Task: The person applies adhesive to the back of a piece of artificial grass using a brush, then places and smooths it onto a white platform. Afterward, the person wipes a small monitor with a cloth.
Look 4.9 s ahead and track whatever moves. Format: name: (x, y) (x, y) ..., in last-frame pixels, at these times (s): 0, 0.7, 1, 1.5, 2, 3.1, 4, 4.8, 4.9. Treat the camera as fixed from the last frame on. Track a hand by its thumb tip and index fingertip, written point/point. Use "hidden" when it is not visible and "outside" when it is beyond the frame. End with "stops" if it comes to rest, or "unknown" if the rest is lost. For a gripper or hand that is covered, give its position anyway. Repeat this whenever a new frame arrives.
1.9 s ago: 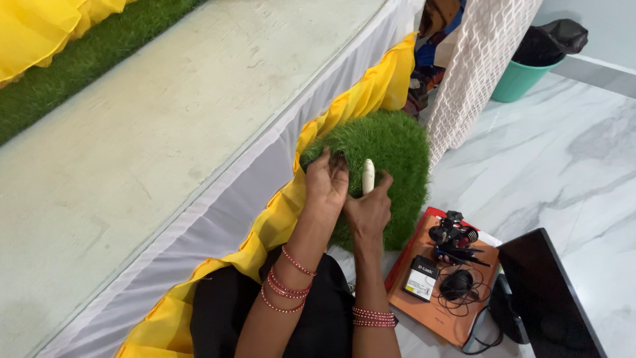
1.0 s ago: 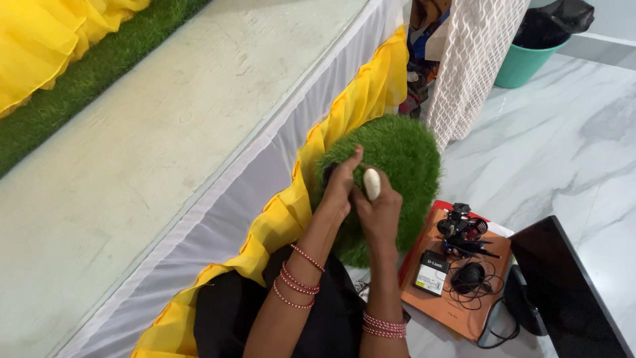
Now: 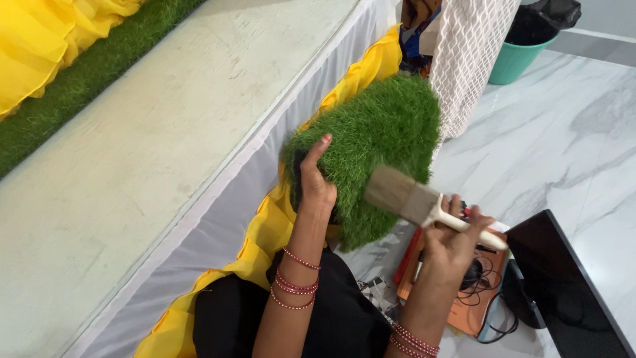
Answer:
white-handled paintbrush: (433, 210) (431, 190) (455, 200) (450, 189) (427, 193) (449, 199) (408, 204) (407, 195) (413, 195)
left hand: (325, 143)/(330, 136) (345, 147)/(351, 143) (350, 148)/(356, 144) (341, 143)/(347, 138) (337, 142)/(341, 137) (343, 139)/(348, 134) (349, 136)/(320, 145) (358, 135)/(341, 121) (358, 135)/(338, 126)
right hand: (489, 221)/(472, 209) (481, 199)/(458, 191) (484, 207)/(477, 197) (505, 221)/(486, 199) (487, 206)/(445, 191) (514, 214)/(482, 202) (442, 180)/(427, 191) (446, 181)/(427, 187) (470, 186)/(439, 191)

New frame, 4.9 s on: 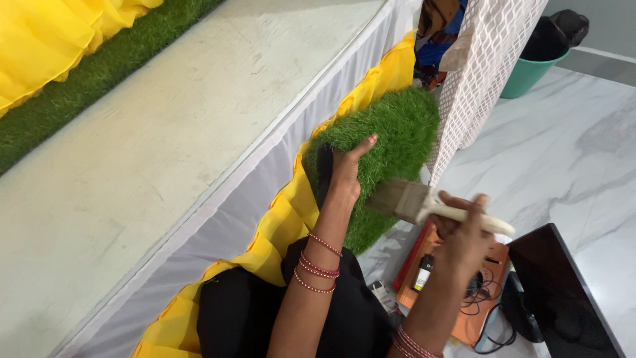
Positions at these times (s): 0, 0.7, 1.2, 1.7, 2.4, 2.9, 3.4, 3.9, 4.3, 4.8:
large green artificial grass mat: (380, 154) (378, 157) (380, 152) (384, 152) (409, 131) (396, 151) (388, 149) (386, 152) (382, 145) (378, 140)
white-handled paintbrush: (426, 204) (432, 199) (471, 193) (415, 174) (405, 171) (468, 203) (474, 207) (479, 185) (466, 215) (472, 201)
left hand: (375, 142)/(354, 131) (373, 141)/(360, 129) (363, 139)/(368, 135) (346, 129)/(356, 123) (389, 142)/(387, 134) (369, 136)/(375, 131) (368, 146)/(357, 134) (357, 145)/(361, 141) (353, 140)/(357, 135) (349, 137)/(354, 132)
right hand: (485, 199)/(453, 202) (488, 203)/(457, 202) (506, 221)/(483, 206) (439, 189)/(430, 183) (439, 190)/(420, 175) (475, 201)/(476, 198) (490, 212)/(490, 209) (500, 208)/(494, 197) (470, 208)/(475, 204) (493, 209)/(490, 204)

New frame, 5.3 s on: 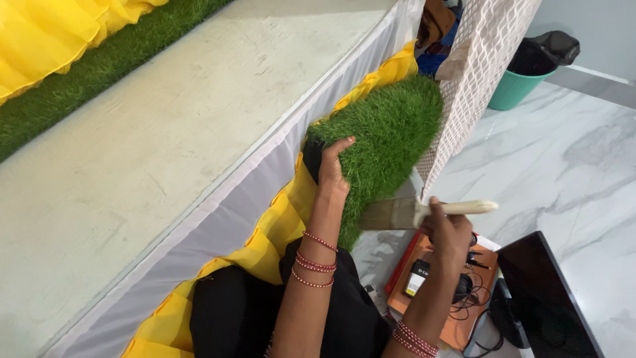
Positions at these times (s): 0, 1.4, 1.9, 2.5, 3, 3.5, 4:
large green artificial grass mat: (376, 144) (374, 139) (372, 137) (374, 142) (371, 148) (375, 165) (368, 161)
white-handled paintbrush: (419, 212) (403, 208) (406, 194) (403, 188) (417, 200) (434, 288) (441, 298)
left hand: (350, 143)/(353, 138) (352, 145)/(355, 140) (349, 141)/(354, 135) (344, 138)/(347, 135) (346, 141)/(353, 135) (341, 144)/(349, 137) (328, 145)/(338, 139)
right hand: (435, 203)/(434, 209) (407, 203)/(408, 200) (419, 198)/(421, 194) (411, 194)/(414, 190) (442, 196)/(439, 197) (458, 291)/(448, 285) (457, 306)/(443, 299)

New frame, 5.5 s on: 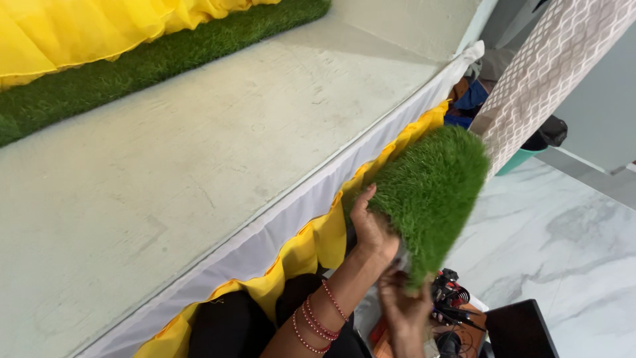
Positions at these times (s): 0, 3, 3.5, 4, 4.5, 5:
large green artificial grass mat: (432, 189) (331, 66) (101, 85) outside (68, 173) (75, 169)
left hand: (372, 186)/(392, 176) (318, 326)/(336, 303) (76, 273)/(40, 198) outside (63, 237)/(58, 286) (50, 292)/(30, 294)

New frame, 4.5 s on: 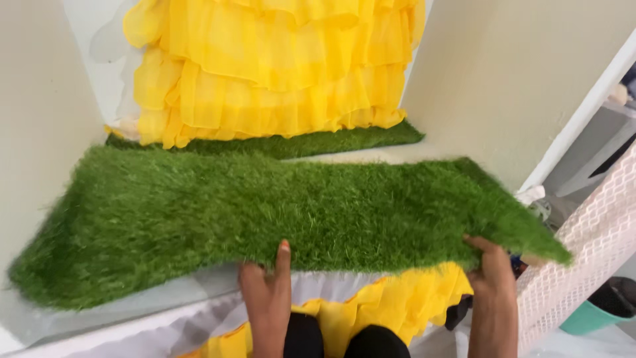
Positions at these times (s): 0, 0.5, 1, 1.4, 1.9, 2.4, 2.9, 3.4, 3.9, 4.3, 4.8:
large green artificial grass mat: (288, 214) (285, 214) (287, 210) (287, 210) (281, 208) (291, 208) (293, 208) (293, 205) (298, 206) (291, 207) (303, 208)
left hand: (285, 248)/(269, 277) (286, 275)/(258, 275) (275, 263)/(259, 273) (273, 267)/(259, 265) (269, 271)/(259, 250) (257, 279)/(257, 245) (257, 282)/(259, 246) (219, 289)/(221, 257) (220, 279)/(216, 267) (211, 273)/(210, 273) (222, 276)/(215, 277)
right hand: (471, 239)/(472, 230) (458, 211)/(458, 210) (450, 213)/(481, 217) (444, 211)/(470, 209) (442, 213)/(469, 212) (428, 216)/(450, 221) (430, 208)/(438, 213) (334, 253)/(338, 216) (313, 264)/(304, 237) (315, 249)/(308, 240) (312, 264)/(307, 253)

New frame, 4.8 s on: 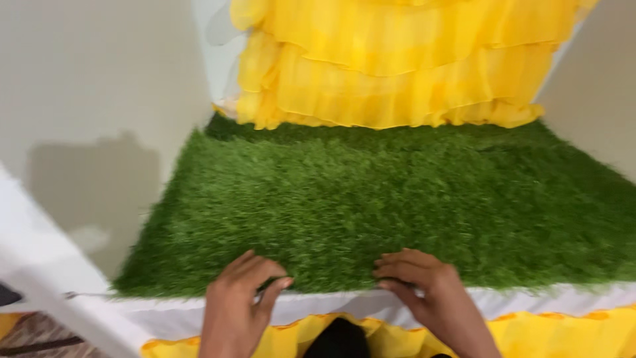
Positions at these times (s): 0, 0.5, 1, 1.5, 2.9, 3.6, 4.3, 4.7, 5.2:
left hand: (284, 277)/(277, 276) (331, 262)/(309, 231) (326, 260)/(304, 237) (299, 173)/(299, 155) (278, 169)/(262, 148) stops
right hand: (382, 286)/(378, 272) (391, 276)/(393, 251) (385, 248)/(389, 241) (390, 239)/(397, 235) (362, 160)/(365, 139) (594, 271)/(583, 207) outside/(617, 236) outside/(611, 239) outside/(609, 236)

